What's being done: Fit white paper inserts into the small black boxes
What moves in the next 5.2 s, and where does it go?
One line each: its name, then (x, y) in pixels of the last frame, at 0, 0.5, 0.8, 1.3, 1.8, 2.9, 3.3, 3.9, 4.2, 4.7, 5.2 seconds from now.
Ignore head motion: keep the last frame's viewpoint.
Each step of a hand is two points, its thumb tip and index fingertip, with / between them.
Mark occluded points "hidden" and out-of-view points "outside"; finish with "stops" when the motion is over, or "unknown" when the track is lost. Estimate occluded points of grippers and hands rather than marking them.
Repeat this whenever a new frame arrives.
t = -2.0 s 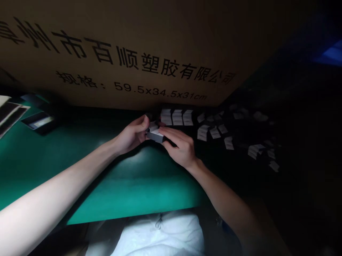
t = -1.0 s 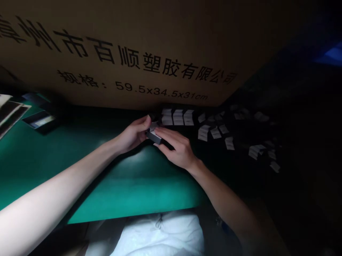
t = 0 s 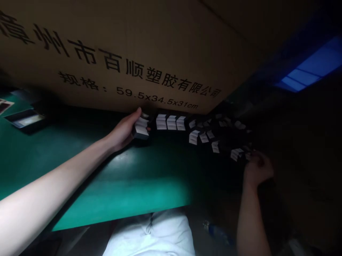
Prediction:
empty small black hinged box: hidden hidden hidden (226, 147) (224, 144) (56, 116) (60, 111) (64, 113) stops
right hand: (254, 156)/(252, 151) (236, 156)/(235, 155) (239, 151)/(238, 146) (224, 149)/(223, 149) (221, 147)/(220, 143) (63, 125)/(59, 125) (58, 125)/(57, 127) (243, 134)/(241, 131) (249, 151)/(248, 149) (257, 153)/(253, 154) (249, 162)/(249, 165)

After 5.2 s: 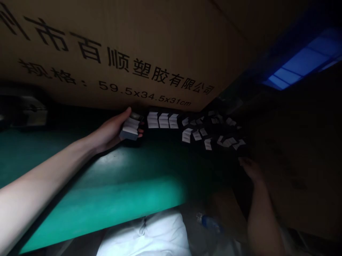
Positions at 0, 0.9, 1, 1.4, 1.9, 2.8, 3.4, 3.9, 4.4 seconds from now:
right hand: (239, 157)/(239, 160) (237, 148)/(235, 146) (239, 146)/(237, 146) (237, 145)/(236, 142) (238, 144)/(238, 142) (224, 148)/(224, 146) (222, 140)/(220, 138) unknown

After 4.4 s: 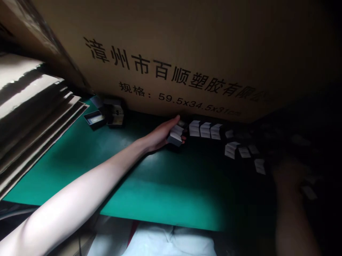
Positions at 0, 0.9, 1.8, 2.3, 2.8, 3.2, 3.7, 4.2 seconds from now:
white paper insert: hidden hidden hidden hidden hidden (209, 126) (184, 134) (189, 130)

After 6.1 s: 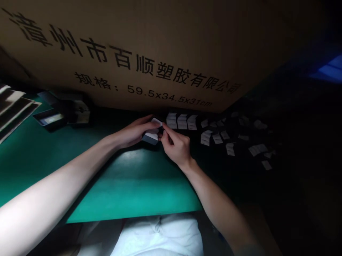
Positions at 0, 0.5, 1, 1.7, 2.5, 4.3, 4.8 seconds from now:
small black box with white inserts: (152, 134) (152, 133) (156, 131) (157, 132) (211, 179) (230, 149) (230, 149)
left hand: (163, 124)/(160, 125) (161, 122)/(160, 121) (157, 115)/(164, 117) (160, 121)/(165, 114) (162, 128)/(165, 128) (161, 131)/(165, 132) (159, 123)/(161, 125)
right hand: (165, 132)/(159, 124) (163, 134)/(155, 127) (164, 137)/(158, 121) (159, 137)/(157, 126) (208, 179)/(210, 176) unknown

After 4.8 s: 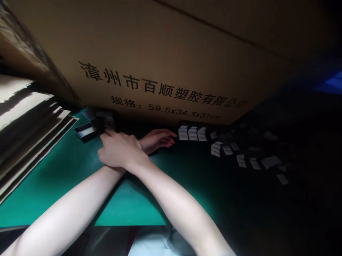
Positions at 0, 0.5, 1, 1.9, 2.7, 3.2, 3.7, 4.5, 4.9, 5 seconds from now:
empty small black hinged box: (107, 123) (116, 125) (115, 125) (118, 124) (167, 137) (167, 135) (167, 134) (166, 137) stops
left hand: (175, 134)/(175, 136) (175, 135)/(174, 137) (176, 138)/(170, 136) (177, 138)/(172, 136) (166, 129)/(173, 132) (168, 120)/(174, 133) (173, 136)/(173, 131) stops
right hand: (98, 149)/(101, 142) (96, 150)/(102, 147) (95, 149)/(101, 145) (101, 146)/(102, 146) (164, 151)/(160, 154) (166, 148)/(163, 152) (168, 146)/(164, 149) (177, 142)/(173, 144) (175, 144)/(172, 147) (175, 144)/(172, 148)

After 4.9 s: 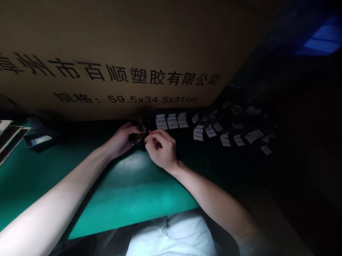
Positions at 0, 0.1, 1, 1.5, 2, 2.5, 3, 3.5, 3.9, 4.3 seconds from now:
empty small black hinged box: (140, 133) (140, 133) (140, 134) (140, 133) (141, 133) (147, 129) (147, 130) (151, 129) stops
left hand: (144, 132)/(146, 127) (144, 132)/(146, 128) (146, 132)/(146, 130) (147, 132)/(146, 130) (147, 132)/(147, 130) (144, 130)/(144, 123) (145, 128)/(146, 122) (147, 130)/(151, 113) (148, 129)/(150, 115) (148, 128)/(152, 122)
right hand: (148, 138)/(146, 143) (148, 138)/(146, 143) (152, 134)/(150, 138) (151, 134)/(149, 139) (151, 134)/(148, 139) (157, 132)/(150, 130) (156, 133)/(149, 132) (157, 128)/(156, 129) (160, 129)/(153, 129) (160, 130)/(152, 130)

